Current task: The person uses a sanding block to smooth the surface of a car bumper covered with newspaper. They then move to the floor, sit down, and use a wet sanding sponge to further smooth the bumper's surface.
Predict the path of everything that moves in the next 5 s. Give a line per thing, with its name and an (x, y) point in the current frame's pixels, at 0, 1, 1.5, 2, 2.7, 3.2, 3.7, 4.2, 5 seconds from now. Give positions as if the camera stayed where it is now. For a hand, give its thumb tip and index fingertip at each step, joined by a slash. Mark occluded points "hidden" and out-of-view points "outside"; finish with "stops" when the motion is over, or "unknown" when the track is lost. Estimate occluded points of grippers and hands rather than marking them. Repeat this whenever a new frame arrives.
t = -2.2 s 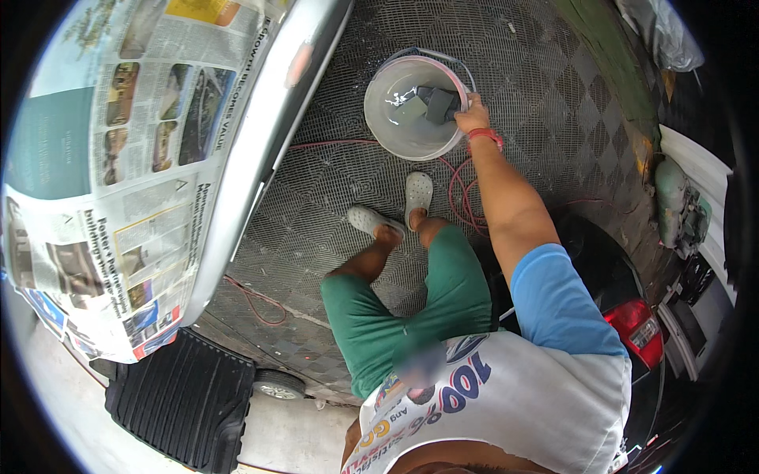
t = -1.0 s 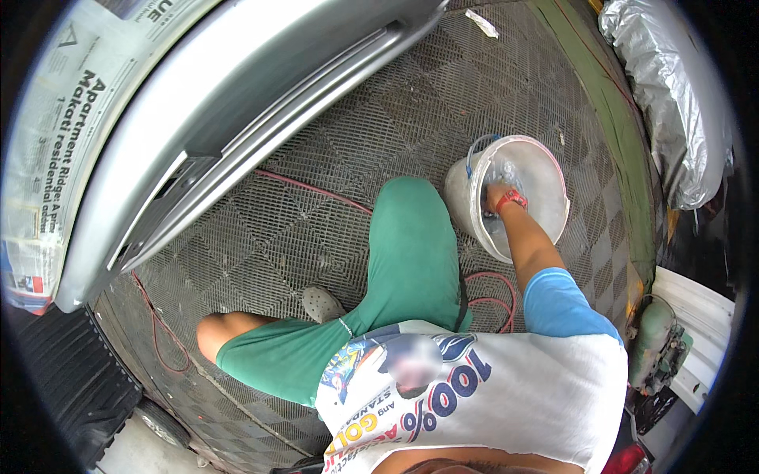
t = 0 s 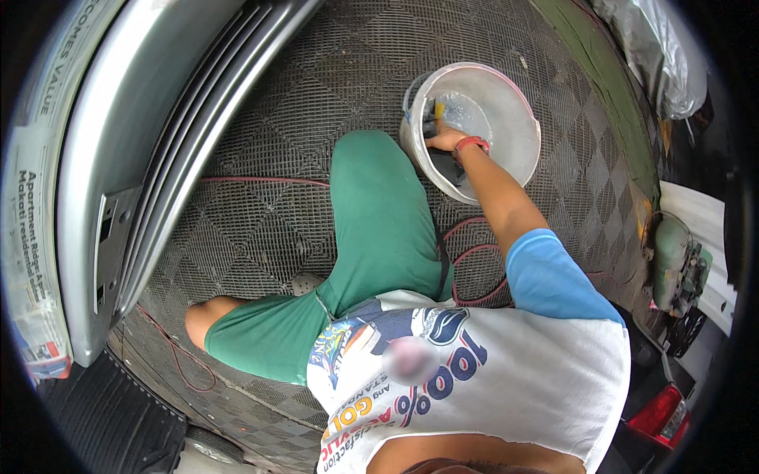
black and yellow sandpaper: hidden (448, 106) (487, 90) (495, 85) (442, 115) (464, 105) (470, 109) (542, 74) (424, 48)
dark rectangular sanding block: hidden (471, 154) (495, 129) (501, 131) (498, 133) (491, 103) (486, 104) (543, 114) (442, 99)
right hand: (417, 146)/(434, 123) (456, 104)/(450, 111) (501, 97)/(490, 99) (523, 95)/(504, 88) (483, 136)/(510, 106) (476, 114)/(500, 86) (454, 132)/(492, 84) (543, 104)/(544, 72) (446, 40)/(416, 23)

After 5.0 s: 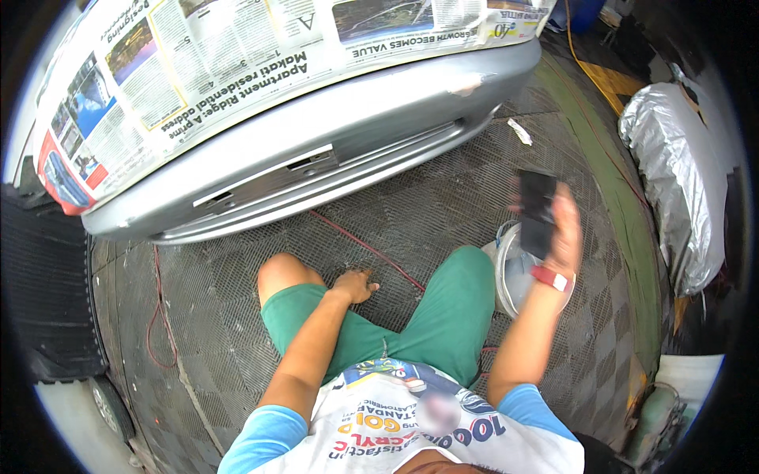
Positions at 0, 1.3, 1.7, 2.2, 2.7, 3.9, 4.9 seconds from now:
black and yellow sandpaper: (537, 196) (468, 79) (447, 92) (480, 79) (457, 99) (480, 105) (473, 79)
right hand: (550, 195)/(537, 181) (458, 89)/(473, 74) (446, 96)/(461, 79) (469, 85)/(484, 73) (447, 104)/(467, 91) (465, 100)/(481, 101) (469, 85)/(480, 69)

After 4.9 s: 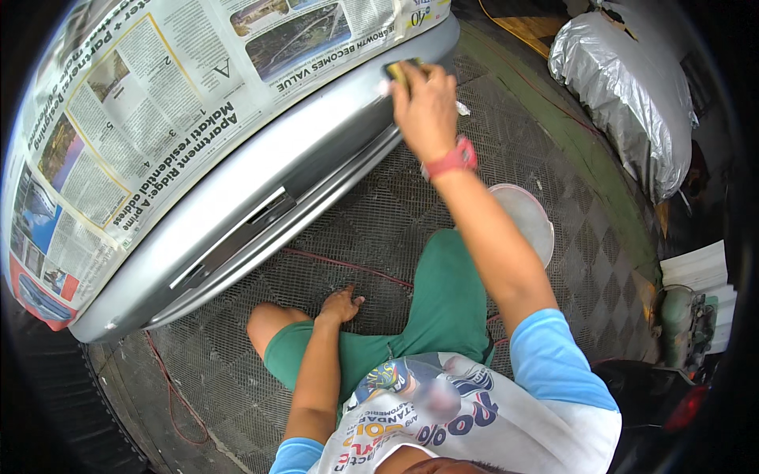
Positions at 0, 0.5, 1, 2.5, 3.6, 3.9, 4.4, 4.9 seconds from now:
black and yellow sandpaper: (403, 75) (381, 89) (424, 63) (386, 237) (372, 238) (426, 74) (399, 73) (413, 66)
dark rectangular sanding block: hidden hidden hidden (408, 264) (394, 263) (437, 88) hidden hidden
left hand: (363, 296)/(352, 284) (364, 295)/(352, 282) (367, 296)/(355, 283) (361, 236)/(360, 239) (360, 243)/(350, 231) (356, 270)/(353, 265) (368, 281)/(359, 272) (365, 279)/(357, 272)
right hand: (401, 82)/(407, 63) (382, 90)/(389, 75) (417, 69)/(422, 59) (426, 217)/(387, 228) (376, 247)/(376, 226) (421, 88)/(432, 71) (399, 86)/(403, 67) (404, 83)/(406, 64)

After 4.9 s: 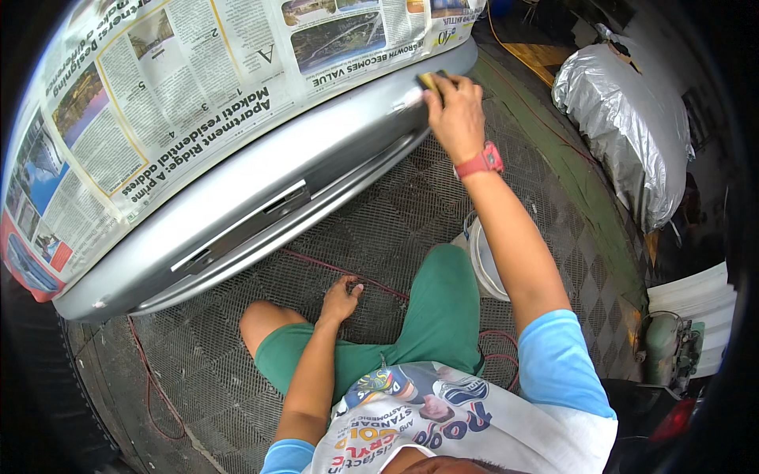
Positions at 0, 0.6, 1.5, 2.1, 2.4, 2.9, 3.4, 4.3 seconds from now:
black and yellow sandpaper: (433, 83) (419, 97) (408, 124) (412, 113) (429, 91) (414, 91) (415, 91) (446, 82)
left hand: (360, 287)/(352, 279) (354, 290)/(347, 283) (351, 297)/(342, 290) (352, 297)/(342, 291) (355, 296)/(347, 289) stops
right hand: (423, 98)/(426, 81) (411, 114)/(418, 94) (399, 128)/(415, 121) (402, 117)/(421, 108) (420, 104)/(430, 90) (413, 105)/(416, 84) (418, 102)/(420, 84) (437, 92)/(441, 76)

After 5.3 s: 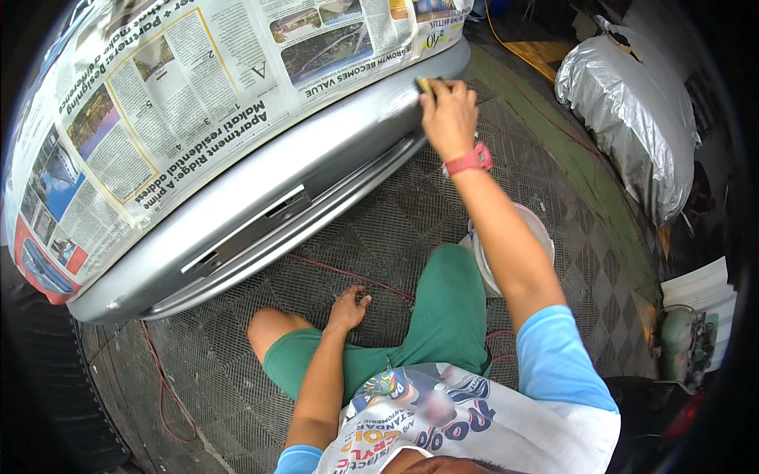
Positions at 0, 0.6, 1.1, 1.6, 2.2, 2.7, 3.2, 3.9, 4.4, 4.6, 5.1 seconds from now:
black and yellow sandpaper: (428, 87) (430, 99) (412, 112) (420, 84) (393, 100) (417, 97) (400, 111) (389, 103) (432, 83) (407, 92) (422, 83)
dark rectangular sanding block: hidden (429, 112) (398, 136) hidden hidden (419, 111) (388, 141) (388, 138) (440, 107) hidden hidden
right hand: (424, 99)/(428, 83) (411, 111)/(425, 97) (406, 115)/(422, 104) (415, 99)/(417, 81) (395, 111)/(399, 92) (404, 110)/(415, 95) (391, 117)/(411, 106) (384, 109)/(401, 97) (423, 92)/(432, 81) (410, 103)/(411, 86) (420, 96)/(423, 80)

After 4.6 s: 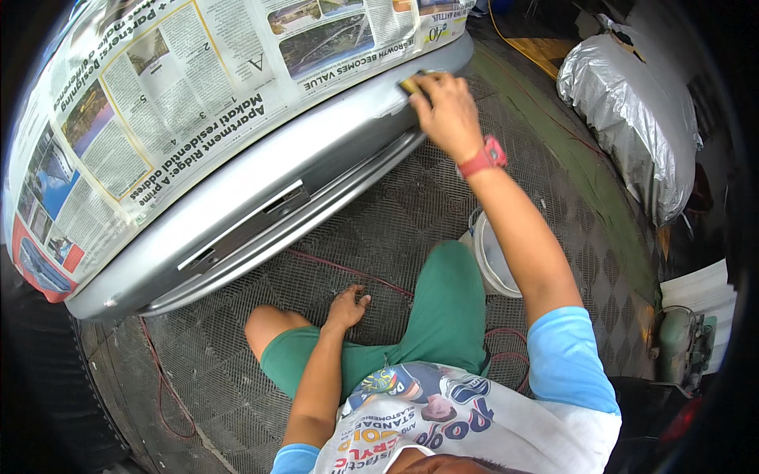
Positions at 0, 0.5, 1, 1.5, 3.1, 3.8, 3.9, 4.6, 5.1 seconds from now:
black and yellow sandpaper: (413, 85) (427, 77) (421, 85) (428, 98) (393, 230) (358, 243) (367, 245) (375, 250) (443, 74)
dark rectangular sanding block: hidden hidden hidden (415, 119) (410, 263) (403, 249) (393, 244) (394, 274) (450, 85)
left hand: (367, 297)/(358, 287) (367, 297)/(359, 286) (367, 299)/(358, 289) (367, 299)/(358, 290) (363, 250)/(367, 241) (355, 240)/(354, 248) (364, 238)/(364, 247) (370, 257)/(351, 240) (359, 279)/(354, 275)
right hand: (416, 97)/(416, 80) (426, 91)/(429, 74) (419, 102)/(426, 82) (420, 104)/(436, 92) (421, 217)/(393, 222) (394, 249)/(402, 230) (385, 250)/(394, 230) (376, 268)/(373, 250) (435, 79)/(445, 66)

